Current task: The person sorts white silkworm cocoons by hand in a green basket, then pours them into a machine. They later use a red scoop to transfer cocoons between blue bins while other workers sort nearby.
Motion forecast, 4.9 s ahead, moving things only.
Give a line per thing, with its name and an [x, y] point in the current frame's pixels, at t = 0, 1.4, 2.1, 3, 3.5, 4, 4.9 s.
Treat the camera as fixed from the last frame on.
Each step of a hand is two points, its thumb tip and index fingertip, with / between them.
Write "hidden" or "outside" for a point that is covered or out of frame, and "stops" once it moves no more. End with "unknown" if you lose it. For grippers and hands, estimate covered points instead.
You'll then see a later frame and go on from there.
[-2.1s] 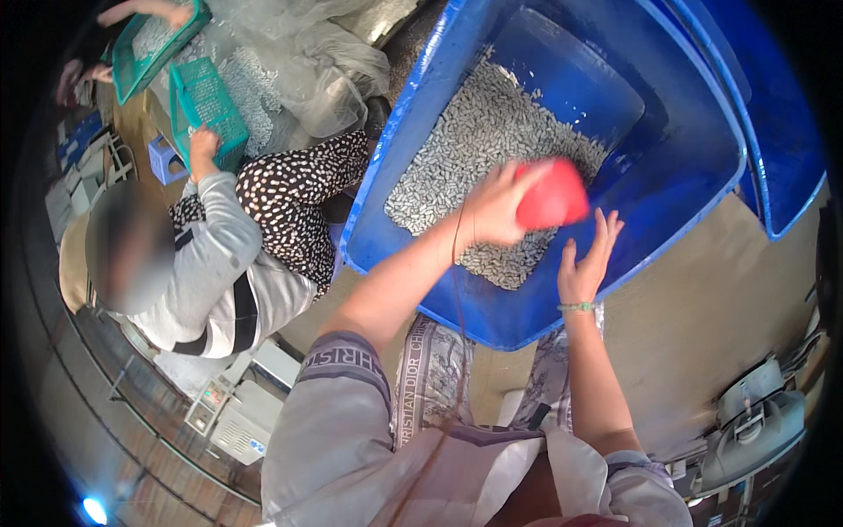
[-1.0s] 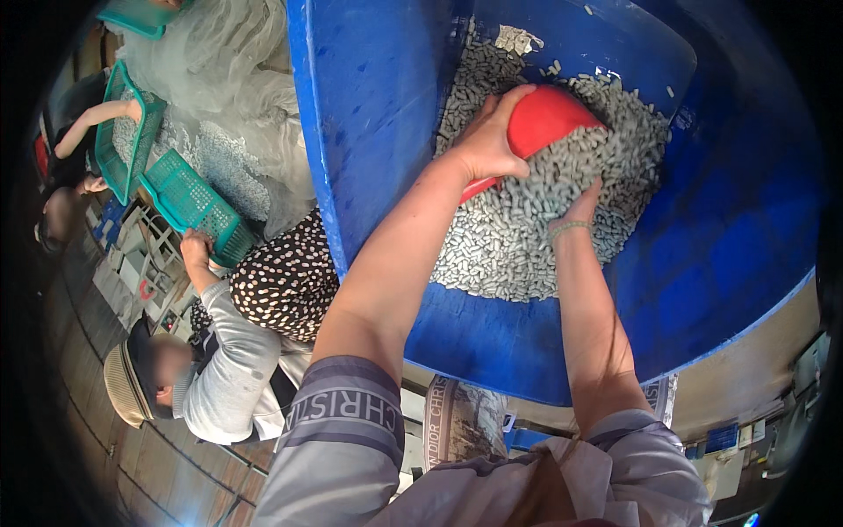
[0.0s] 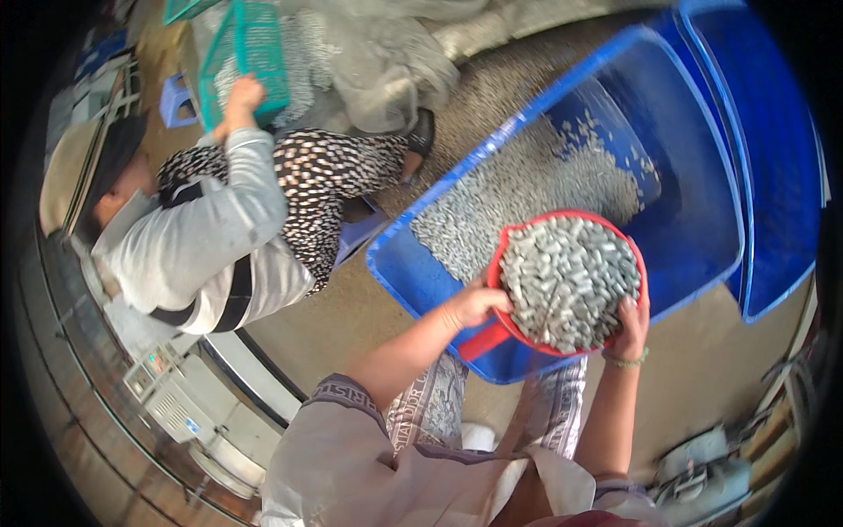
red plastic scoop: [568, 282] [393, 28] [376, 28] stops
red plastic scoop: hidden hidden [688, 185] [728, 211] [598, 201] [607, 210] [503, 297]
left hand: [505, 306]/[524, 261] [388, 56]/[374, 58] [488, 105]/[480, 83] [659, 179]/[701, 66] [574, 197]/[607, 157] [584, 209]/[624, 198] [488, 293]/[522, 279]
right hand: [630, 300]/[630, 240] [694, 136]/[691, 90] [693, 173]/[715, 178] [748, 258]/[772, 218] [639, 251]/[671, 227] [667, 279]/[710, 281] [668, 280]/[711, 280]

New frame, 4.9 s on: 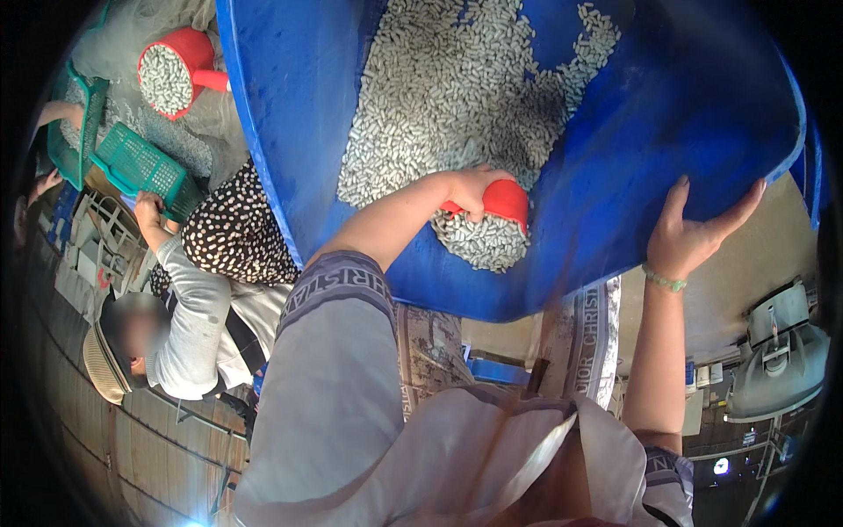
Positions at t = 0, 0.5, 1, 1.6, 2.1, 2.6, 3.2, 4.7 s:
red plastic scoop: [493, 215] [484, 251] [396, 355] [123, 240] [69, 117] [157, 21] [186, 4] outside
left hand: [471, 220]/[511, 182] [462, 232]/[495, 169] [435, 291]/[445, 200] [214, 196]/[206, 136] [125, 78]/[123, 60] outside outside [430, 186]/[357, 142]
right hand: [688, 176]/[761, 182] [693, 160]/[766, 166] [617, 2]/outside outside outside outside outside outside

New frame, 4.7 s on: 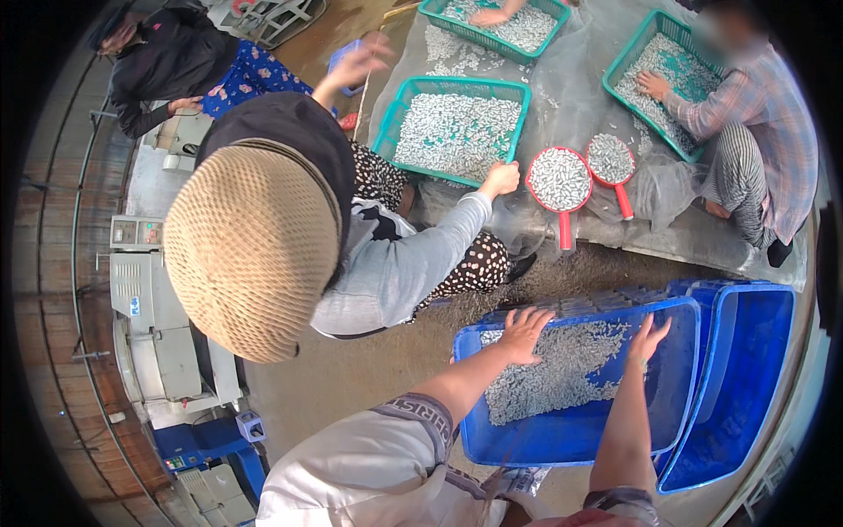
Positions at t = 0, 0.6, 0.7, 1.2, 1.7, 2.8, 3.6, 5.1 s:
left hand: [534, 358]/[547, 311] [457, 380]/[459, 356] [428, 419]/[428, 403] [475, 434]/[478, 411] [406, 480]/[406, 477] [411, 465]/[412, 456] [419, 471]/[421, 463] [405, 467]/[407, 457]
right hand: [641, 314]/[662, 317] [598, 474]/[616, 472] [617, 474]/[631, 473] [641, 460]/[645, 458] [644, 487]/[649, 482] [635, 480]/[642, 475] [625, 497]/[633, 490] [610, 495]/[617, 488]

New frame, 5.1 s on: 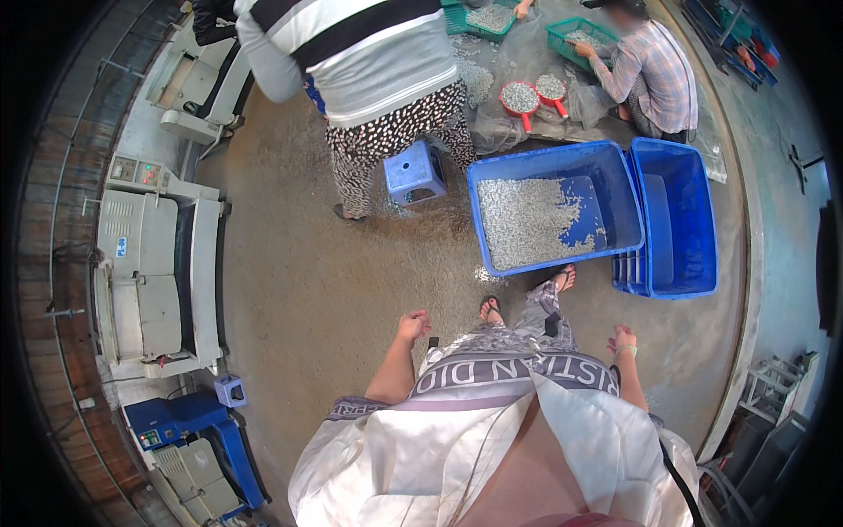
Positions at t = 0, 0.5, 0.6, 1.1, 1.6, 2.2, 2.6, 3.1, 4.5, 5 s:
left hand: [426, 319]/[426, 313] [435, 315]/[435, 309] [439, 315]/[438, 308] [442, 322]/[442, 316] [440, 318]/[440, 313] [431, 327]/[431, 323] [434, 323]/[434, 316] [441, 323]/[441, 317] [406, 332]/[408, 329] [353, 238]/[354, 237]
right hand: [615, 327]/[618, 326] [621, 328]/[624, 329] [624, 327]/[626, 327] [627, 323]/[630, 322] [625, 324]/[629, 323] [620, 308]/[625, 307] [622, 313]/[627, 312] [624, 324]/[628, 321] [571, 277]/[575, 275] [522, 205]/[530, 204]

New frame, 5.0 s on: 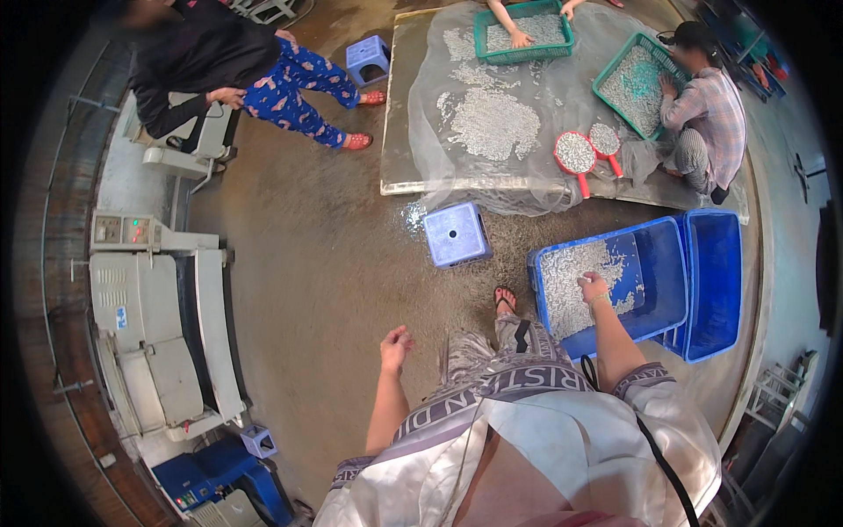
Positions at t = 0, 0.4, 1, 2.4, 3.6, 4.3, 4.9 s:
translucent mesh sheet: [540, 108] [540, 108] [516, 135] [520, 97] [602, 120] stops
left hand: [408, 337]/[406, 332] [406, 296]/[408, 292] [444, 202]/[421, 201] [484, 58]/[483, 62] [454, 213]/[439, 204] [489, 229]/[488, 224] [445, 312]/[443, 306]
right hand: [578, 282]/[584, 277] [593, 339]/[597, 339] [598, 431]/[608, 428] [551, 422]/[555, 426] [575, 361]/[579, 364] [566, 387]/[569, 388] [565, 419]/[566, 419]

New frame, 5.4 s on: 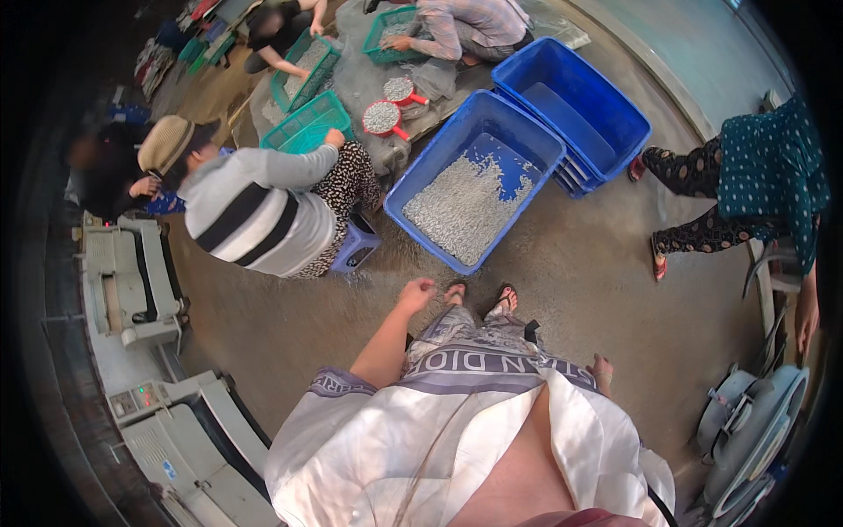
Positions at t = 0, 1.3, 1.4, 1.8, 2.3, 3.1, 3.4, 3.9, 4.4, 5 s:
red plastic scoop: [382, 119] [382, 119] [382, 119] [382, 119] [382, 119] [382, 119] [382, 119] [382, 119] [484, 171] [502, 175]
left hand: [432, 292]/[428, 284] [429, 296]/[428, 297] [428, 292]/[427, 293] [463, 270]/[458, 270] [472, 280]/[467, 282] [476, 270]/[470, 272] [477, 276]/[471, 278] [484, 267]/[476, 267] [489, 188]/[473, 179] [472, 202]/[457, 196]
right hand: [596, 351]/[598, 352] [630, 286]/[632, 286] [632, 283]/[634, 284] [639, 244]/[640, 245] [629, 223]/[630, 226] [628, 207]/[629, 208] [632, 210]/[633, 212] [614, 211]/[614, 211] [510, 197]/[519, 190] [504, 188]/[532, 177]

